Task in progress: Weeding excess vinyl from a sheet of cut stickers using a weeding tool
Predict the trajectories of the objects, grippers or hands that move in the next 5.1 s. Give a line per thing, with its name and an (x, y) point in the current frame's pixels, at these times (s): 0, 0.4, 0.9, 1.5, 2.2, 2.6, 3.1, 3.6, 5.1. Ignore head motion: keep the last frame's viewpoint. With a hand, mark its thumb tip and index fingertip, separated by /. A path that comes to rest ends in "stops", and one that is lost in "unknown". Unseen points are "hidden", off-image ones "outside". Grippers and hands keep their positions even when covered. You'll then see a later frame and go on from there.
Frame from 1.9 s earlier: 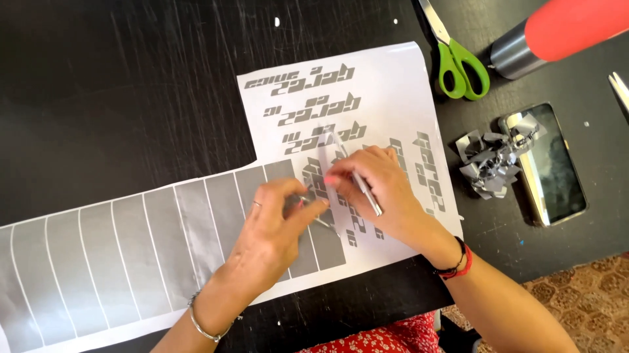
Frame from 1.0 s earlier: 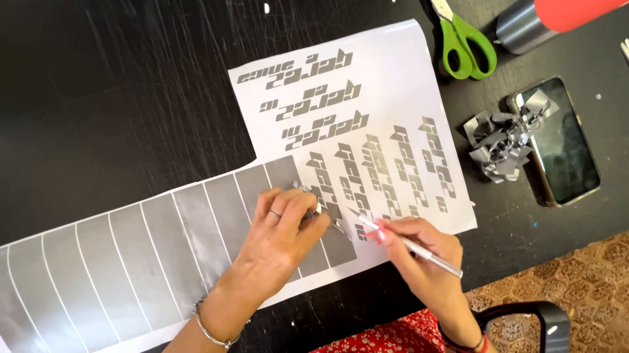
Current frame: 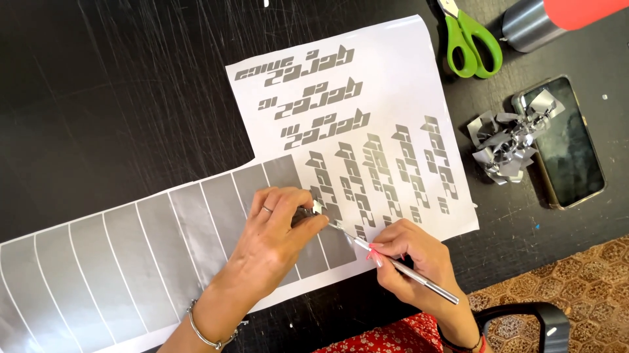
silver craft knife: (398, 266) (399, 265) (402, 264) (416, 266) (382, 295) (380, 291) (376, 289) (377, 289) (383, 291)
peeled strip of grey vinyl: (316, 209) (316, 210) (325, 210) (327, 209) (327, 206) (326, 206) (324, 206) (322, 207) (329, 220)
left hand: (293, 213)/(320, 218) (296, 213)/(320, 216) (318, 208)/(328, 214) (312, 206)/(325, 218) (307, 210)/(327, 215) (306, 209)/(330, 212) (304, 212)/(333, 211) (291, 223)/(328, 222) (324, 220)/(334, 226)
right hand: (374, 255)/(377, 259) (373, 254)/(377, 258) (373, 250)/(375, 255) (388, 248)/(391, 253) (362, 267)/(368, 270) (361, 265)/(364, 268) (360, 261)/(362, 263) (364, 262)/(365, 268) (365, 261)/(366, 265)

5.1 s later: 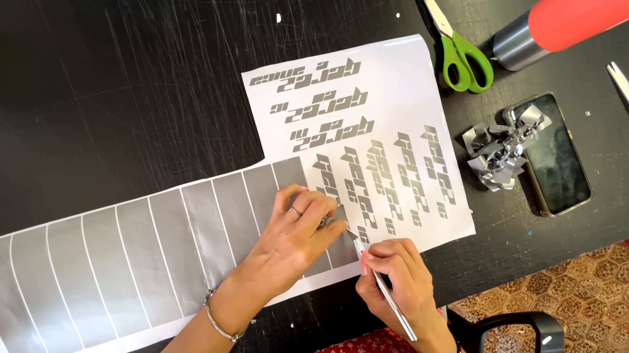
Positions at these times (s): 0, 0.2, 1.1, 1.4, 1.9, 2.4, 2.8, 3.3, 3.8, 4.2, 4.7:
silver craft knife: (383, 287) (394, 284) (380, 289) (377, 287) (377, 287) (376, 283) (377, 283) (373, 285) (424, 272) (405, 273) (402, 271)
left hand: (328, 218)/(337, 224) (326, 215)/(334, 225) (317, 210)/(335, 208) (322, 210)/(336, 205) (316, 205)/(331, 210) (323, 204)/(335, 206) (322, 204)/(334, 205) (306, 207)/(324, 220) (338, 212)/(322, 219) (334, 212)/(318, 221) (326, 212)/(331, 198)
right hand: (366, 259)/(367, 263) (374, 260)/(376, 261) (362, 261)/(370, 268) (360, 259)/(366, 265) (362, 257)/(369, 267) (361, 258)/(366, 265) (362, 258)/(368, 267) (359, 257)/(366, 267) (399, 247)/(402, 248) (381, 257)/(382, 263) (378, 256)/(380, 263)

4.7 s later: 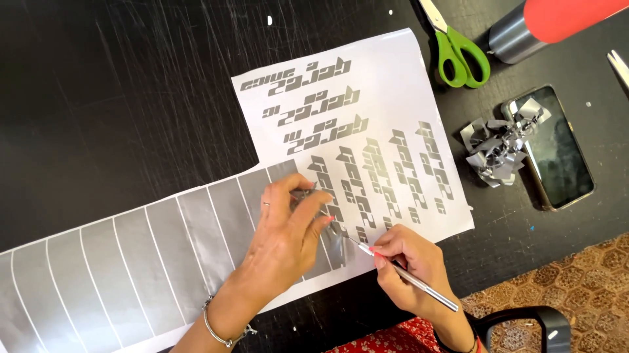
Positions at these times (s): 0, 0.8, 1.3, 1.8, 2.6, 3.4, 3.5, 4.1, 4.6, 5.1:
silver craft knife: (401, 272) (374, 271) (372, 273) (376, 270) (375, 274) (400, 260) stops
peeled strip of grey vinyl: (330, 224) (319, 213) (318, 212) (320, 213) (320, 212) (323, 223) stops
left hand: (322, 214)/(327, 200) (303, 223)/(323, 227) (299, 218)/(317, 226) (301, 216)/(314, 225) (300, 233)/(335, 234) (313, 231)/(328, 253) (314, 231)/(328, 252) (314, 230)/(329, 251) (311, 232)/(329, 253) (311, 226)/(325, 248)
right hand: (375, 257)/(378, 264) (339, 257)/(352, 267) (339, 260)/(353, 273) (350, 256)/(362, 275) (341, 264)/(359, 280) (367, 253)/(365, 240) (365, 253)/(365, 251) stops

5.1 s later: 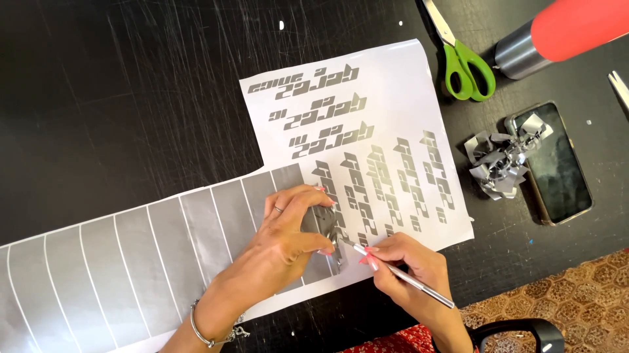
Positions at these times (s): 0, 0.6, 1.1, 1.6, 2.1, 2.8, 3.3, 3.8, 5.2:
silver craft knife: (398, 273) (395, 272) (394, 274) (394, 274) (400, 268) (392, 268) (391, 267) (389, 267) (586, 198)
peeled strip of grey vinyl: (329, 227) (329, 227) (329, 227) (324, 224) (321, 219) (327, 230) (323, 232) (305, 213) (558, 177)
left hand: (314, 232)/(328, 255) (316, 235)/(327, 255) (315, 236)/(326, 256) (309, 231)/(323, 252) (310, 234)/(323, 249) (308, 229)/(325, 250) (331, 257)/(314, 259) (305, 226)/(293, 235) (241, 207)/(259, 191)
right hand: (369, 260)/(370, 261) (365, 258)/(367, 258) (365, 258)/(366, 260) (364, 259)/(365, 261) (373, 257)/(368, 251) (372, 256)/(359, 243) (367, 255)/(358, 243) (368, 256)/(357, 242) (556, 178)/(562, 165)

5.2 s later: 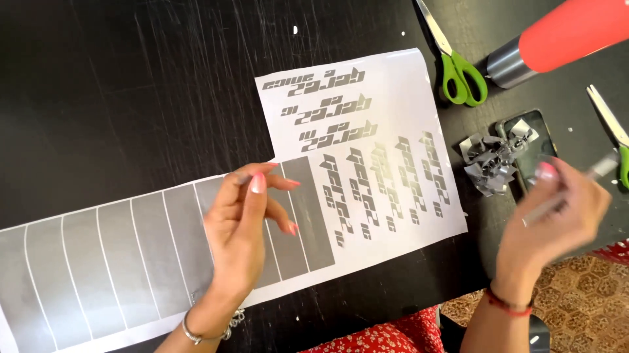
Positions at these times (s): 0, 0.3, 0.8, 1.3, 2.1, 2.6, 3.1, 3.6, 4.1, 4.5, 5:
silver craft knife: (568, 191) (515, 183) (555, 226) (421, 240) (430, 236) (386, 272) (394, 275) (400, 261) (462, 272) (386, 281) (408, 282)
peeled strip of grey vinyl: (544, 173) (500, 160) hidden hidden hidden hidden hidden hidden hidden hidden hidden
left hand: (261, 185)/(277, 173) (341, 243)/(344, 234) (334, 235)/(349, 220) (334, 240)/(351, 235) (335, 231)/(345, 211) (318, 212)/(322, 195) (313, 211)/(320, 194) (310, 212)/(308, 185) (292, 246)/(292, 206) (327, 264)/(326, 192) (328, 261)/(325, 197)
right hand: (542, 173)/(547, 162) (506, 174)/(503, 160) (569, 210)/(562, 186) (405, 229)/(394, 234) (417, 227)/(400, 229) (370, 249)/(352, 233) (379, 247)/(364, 238) (386, 237)/(366, 221) (463, 244)/(427, 221) (366, 262)/(362, 243) (406, 278)/(374, 248)

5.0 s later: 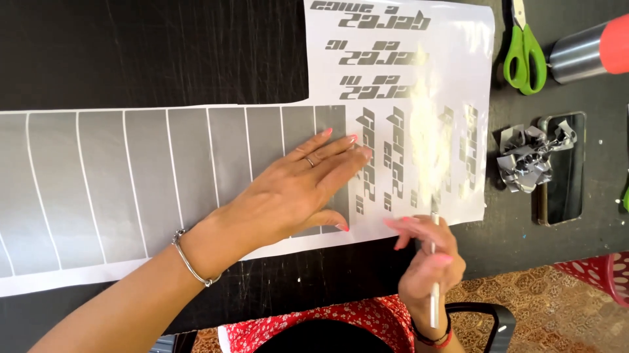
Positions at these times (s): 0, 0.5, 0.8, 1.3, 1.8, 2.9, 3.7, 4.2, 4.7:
silver craft knife: (434, 263) (408, 286) (421, 115) (434, 100) (595, 151) outside (428, 105) (424, 108) (419, 109)
crumpled ball of vinyl scraps: (529, 156) (529, 156) (529, 156) (529, 156) (561, 130) outside outside stops
white sheet of grey vinyl stickers: (298, 160) (298, 160) (298, 160) (307, 160) (302, 142) (311, 160) stops
left hand: (349, 228)/(367, 158) (356, 218)/(358, 184) (336, 160)/(332, 128) (352, 168)/(349, 114) (340, 156)/(345, 85) (349, 164)/(342, 114) (348, 139)/(348, 103) (351, 139)/(355, 103) (351, 139)/(355, 99)
right hand: (436, 259)/(398, 223) (383, 268)/(378, 257) (402, 122)/(392, 114) (422, 86)/(413, 98) (532, 156)/(580, 122) outside (413, 92)/(399, 105) (408, 89)/(391, 119) (400, 92)/(388, 124)

